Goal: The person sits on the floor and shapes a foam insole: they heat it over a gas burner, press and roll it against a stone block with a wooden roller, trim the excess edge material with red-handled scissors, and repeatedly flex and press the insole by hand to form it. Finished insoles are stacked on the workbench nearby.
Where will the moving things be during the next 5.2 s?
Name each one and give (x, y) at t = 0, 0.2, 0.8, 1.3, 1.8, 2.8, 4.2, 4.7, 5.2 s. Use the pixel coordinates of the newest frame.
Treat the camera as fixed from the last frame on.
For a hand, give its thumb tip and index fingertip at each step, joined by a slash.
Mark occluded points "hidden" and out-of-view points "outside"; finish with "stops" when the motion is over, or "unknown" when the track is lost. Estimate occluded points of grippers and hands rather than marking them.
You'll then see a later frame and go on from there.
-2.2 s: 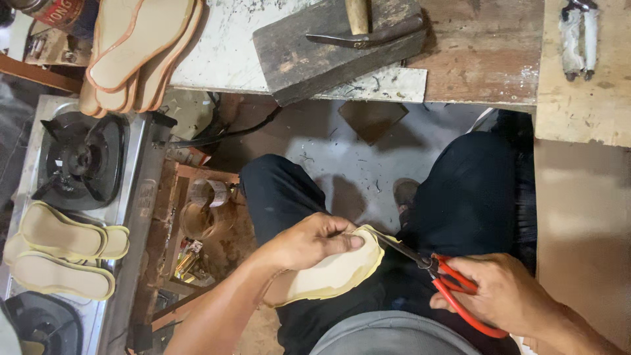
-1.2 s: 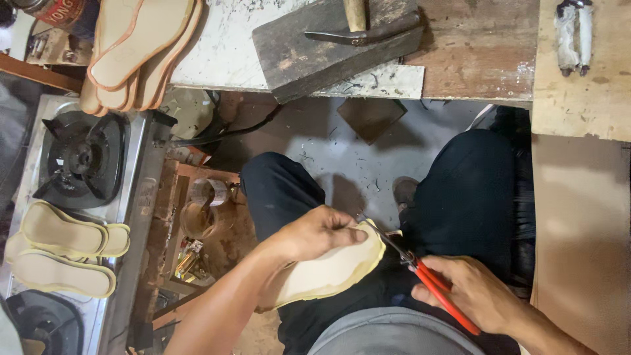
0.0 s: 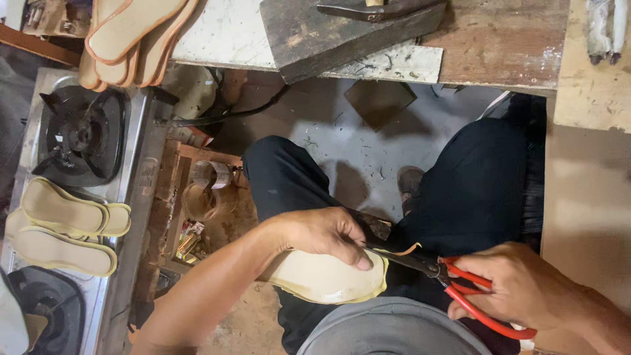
beige foam insole with folded edge: (320, 276) (321, 278) (321, 277) (320, 277) (340, 237) (215, 149) outside outside outside
red-handled scissors: (444, 273) (449, 277) (442, 276) (442, 271) (590, 79) outside stops
wooden-handled cobbler's hammer: (374, 8) (374, 8) (374, 8) (374, 8) (374, 8) (374, 8) (374, 8) outside outside
left hand: (366, 270)/(350, 270) (365, 275)/(347, 275) (368, 275)/(349, 273) (359, 269)/(352, 269) (314, 184)/(320, 160) (180, 205)/(177, 178) (238, 47)/(237, 31) (244, 20)/(248, 5) (264, 0)/outside
right hand: (450, 307)/(453, 287) (461, 311)/(456, 282) (456, 320)/(450, 286) (455, 293)/(459, 283) (607, 111)/outside (539, 135)/(552, 104) outside outside outside

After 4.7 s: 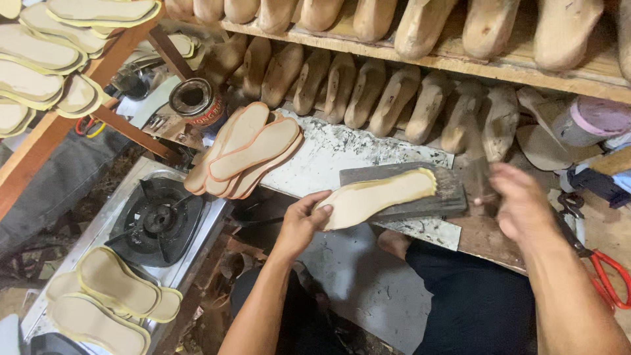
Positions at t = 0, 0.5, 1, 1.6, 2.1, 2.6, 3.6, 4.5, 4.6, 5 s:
beige foam insole with folded edge: (375, 196) (373, 204) (361, 208) (362, 209) (387, 228) (385, 234) (373, 243) (354, 249) (349, 246) (348, 247)
wooden-handled cobbler's hammer: (477, 163) (386, 145) (361, 169) (362, 165) (368, 159) (358, 150) (353, 144) (361, 151) (363, 146) (356, 139)
left hand: (330, 208)/(331, 194) (346, 201)/(346, 192) (343, 198)/(334, 194) (345, 198)/(334, 193) (349, 196)/(339, 190) (347, 195)/(341, 193) (347, 195)/(341, 191) (345, 193)/(336, 190) (345, 193)/(341, 192) (349, 192)/(344, 188)
right hand: (482, 176)/(476, 169) (371, 178)/(387, 162) (365, 197)/(381, 181) (363, 193)/(378, 174) (366, 194)/(381, 178) (355, 186)/(372, 170) (355, 184)/(371, 166) (365, 190)/(380, 169) (366, 187)/(383, 168) (356, 183)/(374, 166)

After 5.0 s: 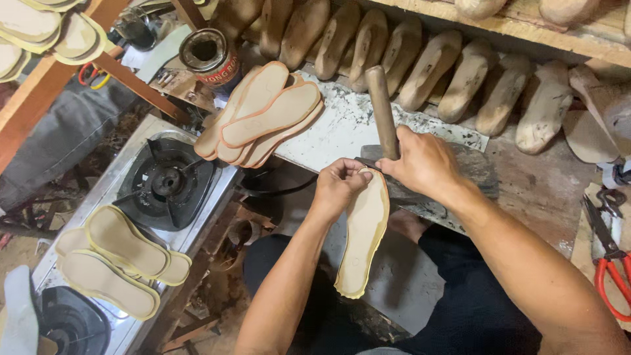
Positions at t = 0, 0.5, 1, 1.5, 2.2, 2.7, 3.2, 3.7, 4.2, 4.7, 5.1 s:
beige foam insole with folded edge: (364, 232) (362, 234) (353, 231) (355, 213) (346, 227) (369, 242) (380, 241) (376, 243) (375, 196) stops
wooden-handled cobbler's hammer: (384, 116) (385, 126) (377, 125) (382, 122) (412, 120) (403, 147) (418, 169) (422, 174) (392, 122) (386, 135) (438, 133)
left hand: (370, 175)/(364, 170) (367, 176)/(358, 174) (371, 176)/(359, 175) (369, 181)/(362, 174) (361, 187)/(348, 176) (366, 189)/(352, 185) (368, 190)/(355, 189) (371, 220)/(362, 199) (370, 189)/(369, 170) (370, 187)/(361, 174) (362, 199)/(357, 186)
right hand: (380, 166)/(402, 149) (389, 172)/(408, 152) (384, 172)/(401, 151) (381, 167)/(403, 151) (390, 173)/(414, 162) (392, 173)/(418, 162) (404, 192)/(431, 194) (409, 204)/(435, 198) (397, 160)/(418, 144) (393, 172)/(409, 156) (422, 176)/(446, 165)

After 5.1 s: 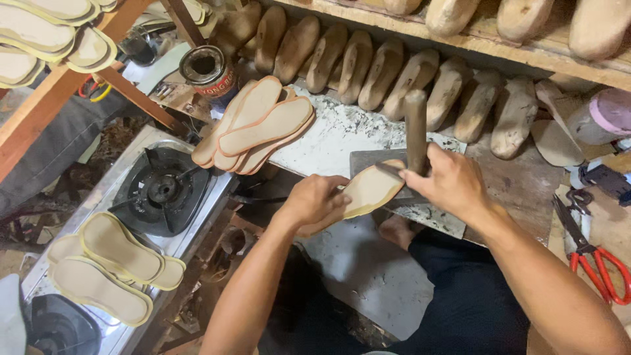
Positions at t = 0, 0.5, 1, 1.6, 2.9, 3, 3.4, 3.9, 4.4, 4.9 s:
beige foam insole with folded edge: (359, 195) (368, 190) (375, 184) (370, 184) (380, 185) (379, 185) (398, 204) (405, 220) (382, 233) (359, 235)
wooden-handled cobbler's hammer: (416, 136) (375, 145) (403, 123) (396, 137) (379, 134) (374, 132) (375, 127) (368, 125) stops
left hand: (348, 198)/(345, 187) (362, 182)/(354, 176) (354, 191)/(358, 174) (353, 190)/(350, 181) (360, 179)/(350, 172) stops
right hand: (403, 176)/(424, 165) (382, 174)/(396, 156) (396, 161)/(413, 146) (393, 171)/(408, 156) (379, 172)/(397, 159) (374, 168)/(392, 155) (372, 168)/(389, 155) stops

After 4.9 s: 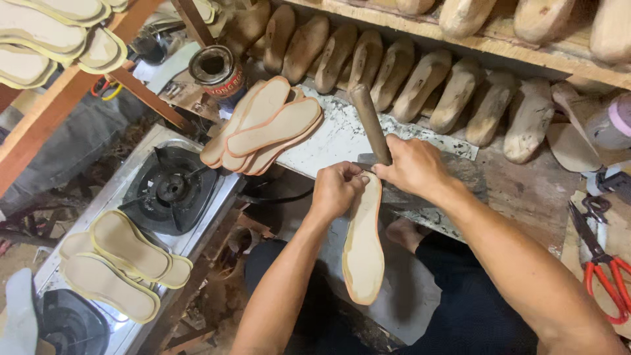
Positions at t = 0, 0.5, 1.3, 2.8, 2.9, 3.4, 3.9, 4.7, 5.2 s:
beige foam insole with folded edge: (364, 239) (348, 235) (346, 198) (363, 195) (365, 195) (346, 216) (366, 198) (363, 203) (378, 196)
wooden-handled cobbler's hammer: (372, 127) (371, 127) (384, 143) (441, 131) (412, 153) (417, 164) (384, 138) (381, 150) (386, 136)
left hand: (365, 178)/(359, 176) (365, 179)/(358, 175) (362, 189)/(350, 179) (370, 189)/(354, 179) (370, 190)/(354, 181) (344, 217)/(347, 193) (370, 192)/(373, 170) (372, 191)/(355, 176) (372, 194)/(366, 178)
right hand: (377, 170)/(394, 157) (378, 169)/(395, 154) (393, 182)/(411, 164) (405, 175)/(428, 169) (404, 180)/(429, 174) (405, 195)/(430, 186) (398, 161)/(410, 147) (391, 177)/(402, 163) (388, 170)/(404, 155)

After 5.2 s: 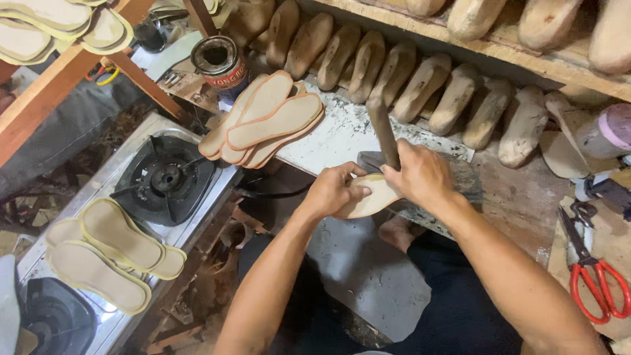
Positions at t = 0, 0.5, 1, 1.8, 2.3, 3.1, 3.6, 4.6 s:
beige foam insole with folded edge: (375, 195) (374, 195) (376, 194) (371, 210) (368, 216) (302, 164) (231, 121) (249, 87)
wooden-handled cobbler's hammer: (385, 136) (386, 148) (411, 149) (472, 129) (455, 157) (451, 147) (457, 143) (457, 143)
left hand: (369, 192)/(362, 177) (369, 189)/(352, 178) (369, 190)/(351, 179) (353, 219)/(347, 201) (350, 226)/(344, 209) (313, 178)/(308, 167) (271, 159)/(264, 153) (274, 139)/(270, 106)
right hand: (385, 170)/(401, 155) (388, 180)/(403, 164) (398, 179)/(419, 166) (425, 164)/(450, 164) (416, 187)/(438, 190) (425, 183)/(447, 173) (429, 178)/(452, 176) (430, 178)/(452, 175)

